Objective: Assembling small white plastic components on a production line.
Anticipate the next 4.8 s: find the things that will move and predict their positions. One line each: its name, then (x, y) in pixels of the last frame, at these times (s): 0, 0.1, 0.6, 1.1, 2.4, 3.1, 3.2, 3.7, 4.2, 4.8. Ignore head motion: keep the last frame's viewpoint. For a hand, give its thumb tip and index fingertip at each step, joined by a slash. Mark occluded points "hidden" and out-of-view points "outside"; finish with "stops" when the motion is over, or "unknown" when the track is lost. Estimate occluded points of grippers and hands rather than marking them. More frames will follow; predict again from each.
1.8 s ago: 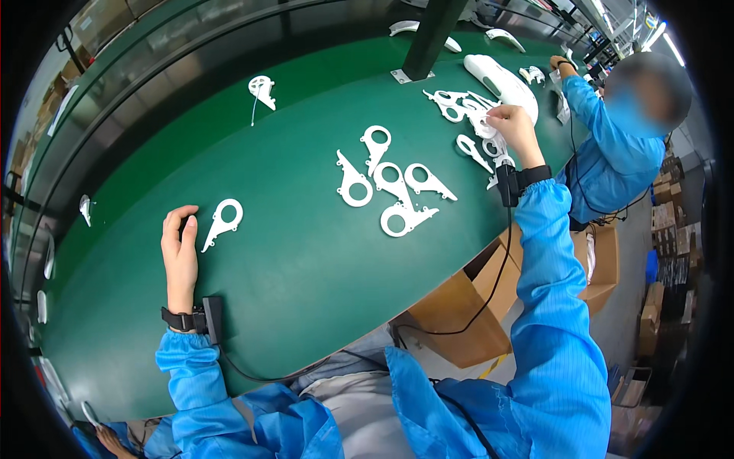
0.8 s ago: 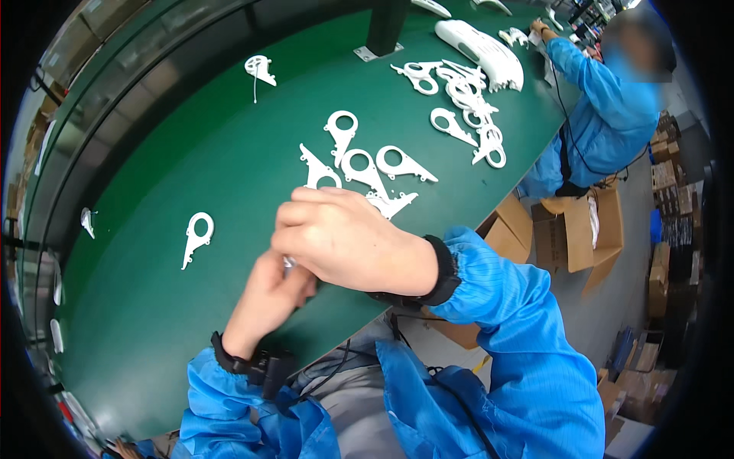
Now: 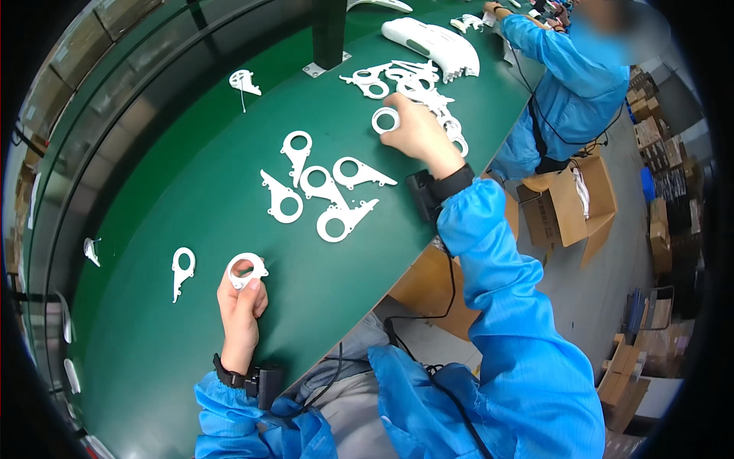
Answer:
white plastic ring lever: (247, 271) (251, 267) (260, 248) (289, 262) (290, 278) (286, 285) (284, 287) (286, 291) (284, 301) (277, 313)
white plastic ring lever: (388, 120) (379, 135) (263, 282) (282, 283) (284, 301) (281, 310) (279, 313) (282, 318) (279, 328) (272, 341)
interlocked white plastic ring levers: hidden hidden hidden hidden (467, 100) (476, 99) (477, 100) (506, 99) (508, 103) (520, 114)
left hand: (253, 276)/(256, 260) (259, 272)/(262, 255) (255, 274)/(272, 249) (271, 268)/(301, 281) (274, 286)/(301, 296) (272, 296)/(297, 306) (272, 299)/(295, 309) (274, 305)/(297, 314) (275, 314)/(295, 320) (265, 326)/(288, 330)
right hand: (385, 133)/(388, 105) (366, 147)/(367, 128) (275, 290)/(262, 262) (506, 96)/(503, 93) (475, 115)/(482, 113) (472, 116)/(478, 112) (473, 119)/(479, 114) (509, 100)/(509, 100) (518, 109)/(521, 114) (471, 128)/(472, 114)

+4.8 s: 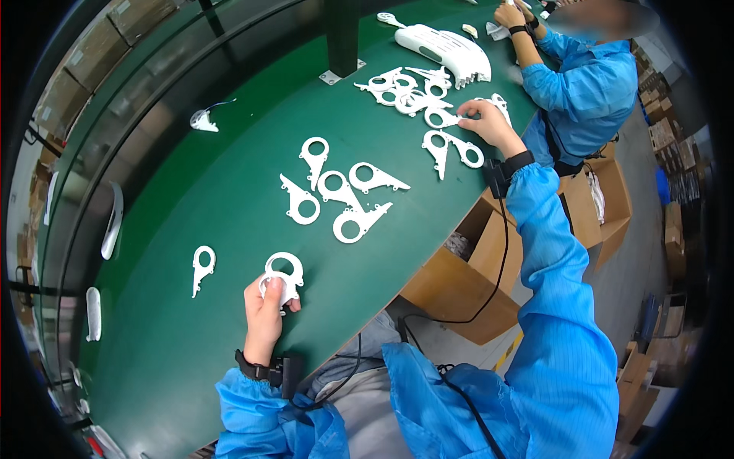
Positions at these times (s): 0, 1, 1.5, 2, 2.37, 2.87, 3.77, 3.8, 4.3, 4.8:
white plastic ring lever: (284, 266) (242, 243) (243, 237) (248, 236) (251, 235) (226, 239) (240, 234) (239, 234) (266, 234) (257, 231)
white plastic ring lever: (278, 287) (241, 256) (244, 250) (251, 247) (254, 248) (226, 260) (239, 256) (238, 256) (267, 257) (256, 249)
white plastic ring lever: (440, 117) (240, 268) (245, 263) (253, 261) (256, 260) (232, 269) (243, 267) (242, 267) (268, 268) (258, 259)
white plastic ring lever: hidden (416, 100) (416, 100) (420, 98) (406, 100) (253, 246) (273, 242) (272, 241) (295, 243) (288, 238)
white plastic ring lever: hidden (381, 92) (381, 92) (381, 92) (381, 92) (381, 92) (381, 105) (376, 107) (302, 274) (300, 271)
left hand: (273, 275)/(292, 286) (251, 275)/(266, 263) (258, 264)/(273, 265) (266, 263)/(275, 261) (266, 264)/(278, 261) (243, 266)/(253, 252) (255, 263)/(267, 254) (254, 263)/(267, 254) (277, 266)/(275, 251) (270, 263)/(273, 252)
right hand: (459, 123)/(460, 112) (264, 290)/(270, 278) (430, 101)/(429, 88) (434, 103)/(436, 88) (421, 108)/(425, 98) (255, 262)/(262, 254) (405, 117)/(402, 114) (402, 118)/(399, 116) (335, 275)/(324, 273) (381, 85)/(378, 69)

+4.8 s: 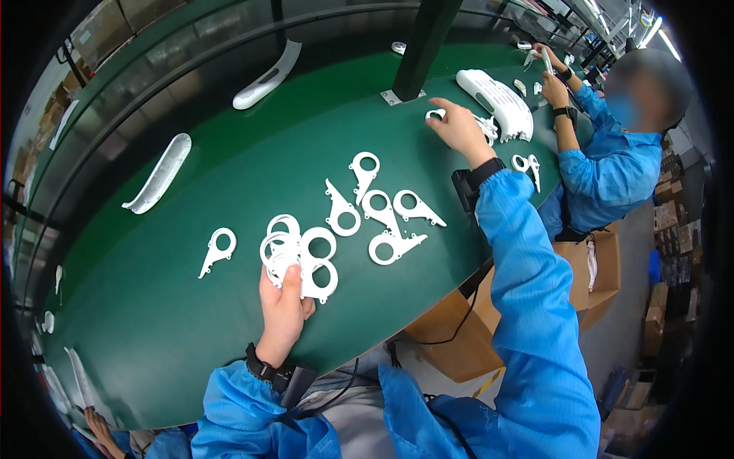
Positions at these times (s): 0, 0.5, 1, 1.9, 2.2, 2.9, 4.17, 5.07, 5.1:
curved white slotted plastic shell: (161, 174) (161, 174) (161, 174) (161, 174) (161, 174) (161, 174) (292, 101) (128, 216) (128, 221)
curved white plastic shell with oval window: (161, 174) (161, 174) (161, 174) (161, 174) (161, 174) (161, 174) (294, 107) (158, 285) (151, 288)
right hand: (431, 122)/(432, 105) (439, 139)/(431, 117) (442, 131)/(435, 101) (298, 181)/(308, 55) (357, 210)/(363, 162) (402, 134)/(388, 121) (313, 65)/(334, 64) (152, 251)/(143, 218) (154, 246)/(142, 203)

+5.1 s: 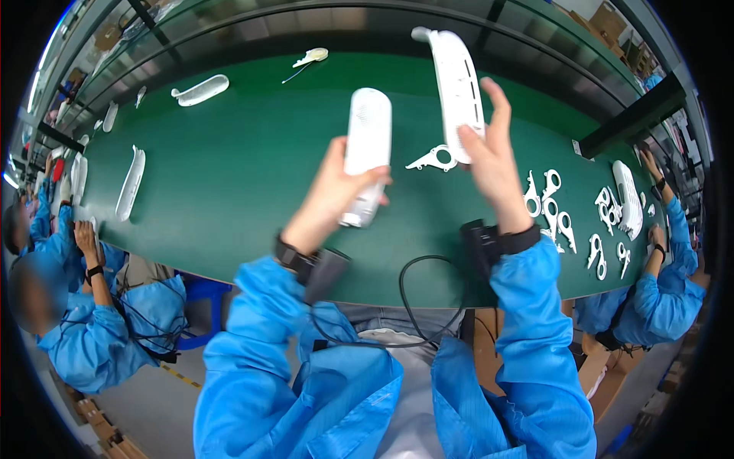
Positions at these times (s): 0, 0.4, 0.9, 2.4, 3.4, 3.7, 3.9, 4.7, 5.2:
white plastic ring lever: (435, 160) (435, 160) (426, 150) (393, 203) (395, 201) (392, 199) (394, 199) hidden hidden
curved white slotted plastic shell: (458, 94) (382, 203) (370, 203) (369, 190) (374, 191) (375, 191) (378, 189) (377, 194) (411, 159)
curved white plastic shell with oval window: (367, 155) (247, 141) (254, 130) (254, 130) (254, 130) (254, 130) (254, 130) (254, 130) (263, 139)
left hand: (387, 166)/(368, 144) (338, 175)/(339, 126) (377, 194)/(371, 173) (382, 224)/(385, 201) (374, 202)/(389, 188) (370, 194)/(386, 183) (380, 201)/(391, 185) (351, 203)/(356, 143) (237, 161)/(232, 155)
right hand: (461, 126)/(466, 95) (420, 197)/(415, 188) (443, 157)/(443, 149) (417, 225)/(417, 197) (416, 214)/(413, 202) (407, 210)/(407, 199) (399, 214)/(411, 207) (419, 232)/(410, 206) (442, 191)/(428, 154)

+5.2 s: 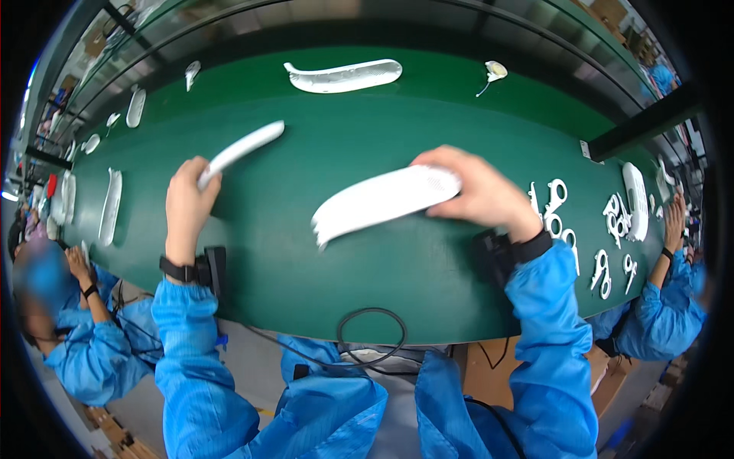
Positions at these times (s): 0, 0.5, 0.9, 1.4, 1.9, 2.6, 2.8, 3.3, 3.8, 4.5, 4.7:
white plastic ring lever: (533, 197) (533, 197) (533, 197) (510, 218) (420, 211) (415, 198) (408, 201) (407, 209) hidden hidden hidden
curved white slotted plastic shell: (384, 197) (456, 43) (615, 108) stops
curved white plastic shell with oval window: (239, 150) (348, 186) (368, 193) (393, 214) (387, 205) (378, 200) (379, 201) (378, 209) (382, 206) (386, 59) (434, 59)
curved white plastic shell with oval window: (344, 77) (344, 77) (344, 77) (344, 77) (344, 77) (344, 77) (344, 77) (344, 77) (344, 77) (344, 77) (505, 56)
left hand: (212, 178)/(207, 171) (307, 212)/(314, 205) (380, 212)/(374, 173) (410, 228)/(434, 189) (405, 204)/(418, 191) (404, 211)/(408, 184) (388, 226)/(404, 193) (381, 227)/(406, 200) (380, 220)/(402, 191) (273, 168)/(262, 149) (295, 165)/(285, 146)
right hand: (433, 209)/(418, 166) (471, 69)/(482, 48) (537, 160)/(536, 148) (521, 244)/(522, 238) (436, 245)/(441, 232) (421, 219)/(433, 206) (428, 238)/(434, 213) (438, 257)/(428, 221) (432, 233)/(424, 210) (439, 78)/(434, 68) (522, 71)/(515, 54)

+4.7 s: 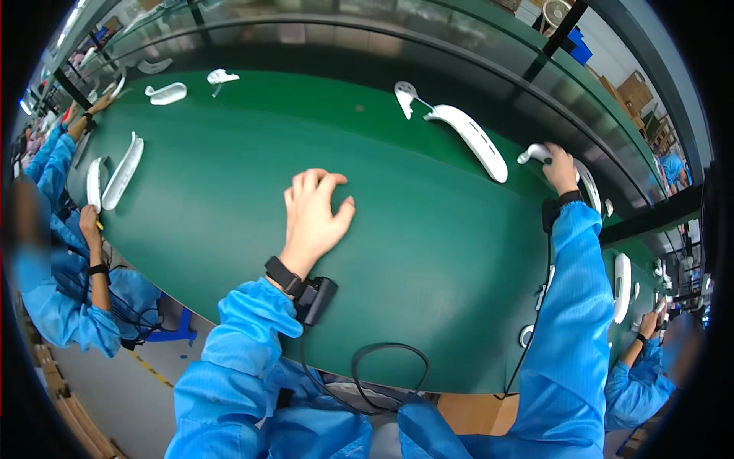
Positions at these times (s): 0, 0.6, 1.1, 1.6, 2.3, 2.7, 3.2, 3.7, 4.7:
white plastic ring lever: (557, 277) (557, 277) (539, 265) (506, 262) (443, 282) (446, 274) (444, 275) (446, 270) hidden
curved white plastic shell with oval window: (546, 156) (487, 281) (462, 296) (452, 346) (417, 294) (423, 291) (424, 289) (431, 284) (401, 240)
left hand: (346, 202)/(341, 181) (423, 292)/(443, 240) (401, 276)/(431, 246) (432, 291)/(465, 255) (417, 275)/(429, 268) (418, 267)/(428, 260) (418, 265)/(427, 258) (423, 273)/(430, 256) (295, 153)/(297, 130)
right hand: (549, 159)/(546, 143) (449, 312)/(455, 293) (544, 276)/(545, 261) (520, 255)/(511, 261) (436, 300)/(440, 285) (439, 290)/(443, 277) (441, 284)/(445, 273) (438, 280)/(440, 267) (462, 244)/(457, 238)

